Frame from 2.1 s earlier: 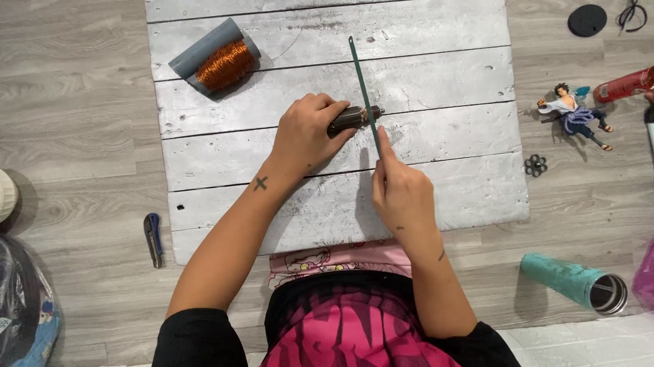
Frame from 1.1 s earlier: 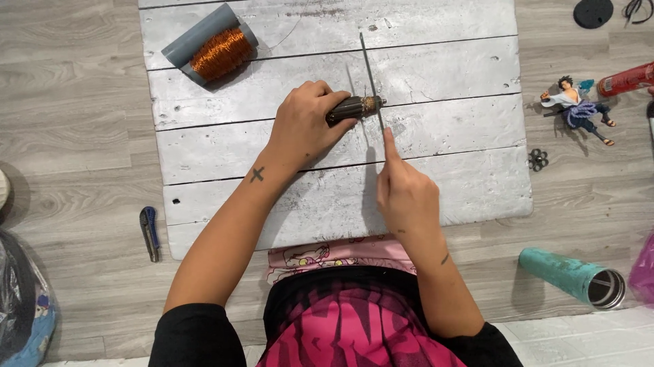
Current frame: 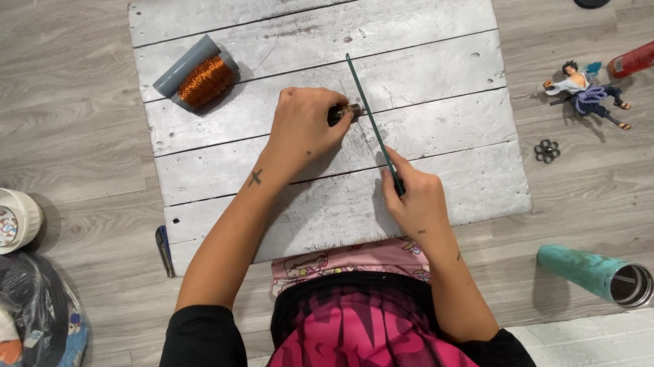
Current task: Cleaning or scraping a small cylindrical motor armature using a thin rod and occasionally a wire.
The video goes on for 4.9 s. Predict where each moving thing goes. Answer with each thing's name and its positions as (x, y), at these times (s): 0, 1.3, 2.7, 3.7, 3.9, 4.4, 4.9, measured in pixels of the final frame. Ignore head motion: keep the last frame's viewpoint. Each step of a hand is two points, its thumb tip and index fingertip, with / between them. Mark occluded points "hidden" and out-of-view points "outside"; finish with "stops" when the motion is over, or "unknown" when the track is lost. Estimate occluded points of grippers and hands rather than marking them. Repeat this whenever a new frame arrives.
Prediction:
small dark motor armature: (339, 113) (337, 109) (341, 127) (343, 133) (341, 134) (338, 135) (334, 129)
green hacksaw blade: (374, 125) (378, 127) (394, 68) (346, 70) (344, 68) (357, 69) (334, 70)
left hand: (350, 112)/(345, 106) (345, 111)/(345, 102) (347, 134)/(359, 121) (335, 152)/(328, 134) (334, 152)/(329, 133) (333, 150)/(326, 127) (325, 139)/(329, 118)
right hand: (386, 171)/(383, 151) (386, 174)/(386, 155) (397, 135)/(377, 146) (352, 143)/(360, 138) (352, 140)/(359, 138) (356, 142)/(366, 142) (349, 139)/(345, 113)

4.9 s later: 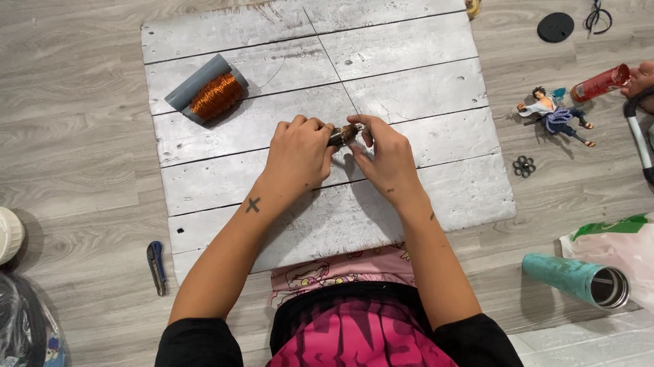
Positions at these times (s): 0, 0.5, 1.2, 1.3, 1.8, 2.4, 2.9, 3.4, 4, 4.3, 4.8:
green hacksaw blade: (341, 82) (321, 84) (364, 138) (365, 135) (354, 145) (358, 158) (363, 170) (362, 174) (363, 188) (364, 190) (366, 178)
right hand: (353, 145)/(351, 121) (351, 143)/(359, 137) (384, 173)/(375, 171) (384, 173)/(379, 146) (367, 188)/(359, 140) (370, 204)/(362, 158) (377, 215)/(369, 170) (378, 220)/(367, 175) (377, 234)/(366, 188) (382, 236)/(368, 190) (383, 227)/(370, 182)

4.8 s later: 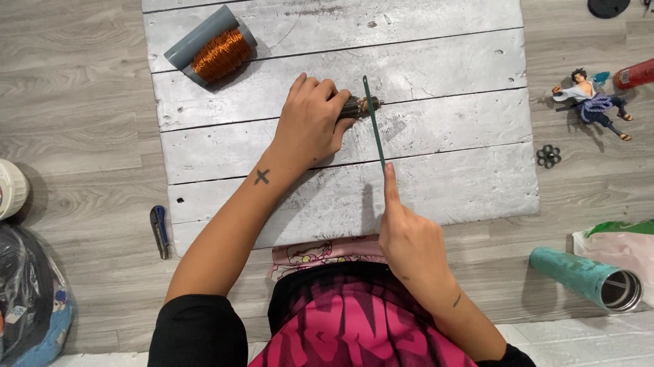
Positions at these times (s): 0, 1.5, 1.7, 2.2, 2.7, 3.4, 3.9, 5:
green hacksaw blade: (382, 158) (358, 104) (359, 106) (374, 160) (371, 145) (360, 101) (388, 175) (431, 154)
left hand: (351, 120)/(346, 97) (350, 122)/(345, 97) (351, 122)/(346, 97) (351, 121)/(346, 96) (351, 121)/(346, 97) (349, 120)/(346, 96) (350, 120)/(346, 97) (358, 98)/(355, 97)
right hand: (396, 213)/(387, 163) (370, 151)/(366, 103) (371, 158)/(367, 108) (385, 210)/(379, 161) (382, 197)/(376, 145) (371, 151)/(365, 98) (400, 231)/(396, 175) (430, 184)/(438, 151)

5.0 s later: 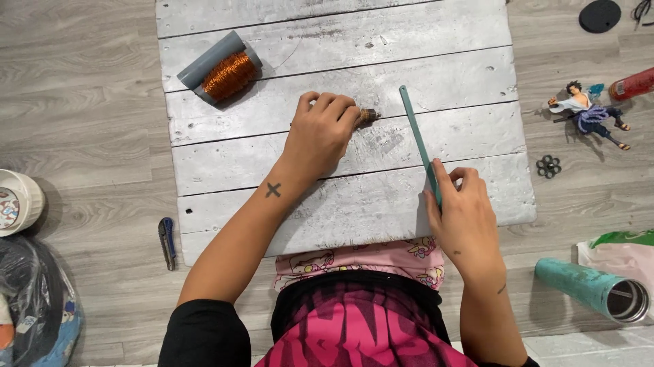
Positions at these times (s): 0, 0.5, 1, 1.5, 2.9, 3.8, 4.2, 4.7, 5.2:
small dark motor armature: (361, 117) (362, 122) (353, 121) (347, 122) (344, 124) (341, 115) stops
green hacksaw blade: (426, 163) (427, 181) stops
left hand: (357, 114)/(355, 113) (360, 108)/(360, 101) (341, 110)/(341, 111) (338, 107)/(341, 107) (333, 103)/(338, 105) (343, 126)/(343, 105) (341, 124)/(342, 103) (343, 122)/(342, 103) (343, 119)/(343, 100)
right hand: (427, 193)/(434, 161) (377, 139)/(359, 102) (359, 131)/(354, 111) (363, 124)/(359, 117) (366, 128)/(364, 123) (362, 125)/(364, 111) (361, 117)/(364, 112) (363, 117)/(362, 111) (367, 110)/(361, 103)

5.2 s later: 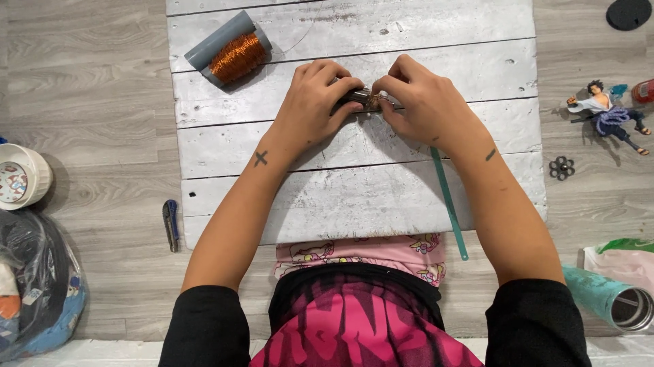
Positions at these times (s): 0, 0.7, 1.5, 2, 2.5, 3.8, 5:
left hand: (359, 108)/(360, 87) (359, 109)/(359, 88) (360, 108)/(360, 88) (361, 107)/(361, 87) (361, 107)/(361, 86) (360, 109)/(361, 86) (358, 120)/(359, 101)

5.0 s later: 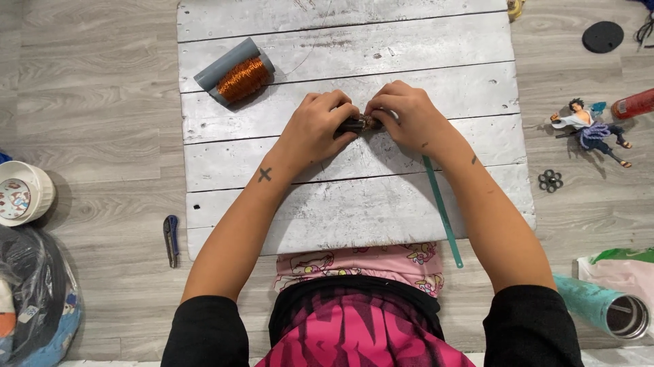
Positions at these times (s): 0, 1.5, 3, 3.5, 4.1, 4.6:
green hacksaw blade: (434, 186) (434, 186) (418, 173) (371, 119) (364, 107) (363, 110)
left hand: (355, 135)/(355, 118) (353, 133)/(355, 113) (356, 129)/(352, 107) stops
right hand: (373, 112)/(368, 111) (368, 114)/(369, 109) (433, 243)/(437, 224) (379, 185)/(381, 140) (370, 173)/(374, 127) (372, 177)/(374, 129)

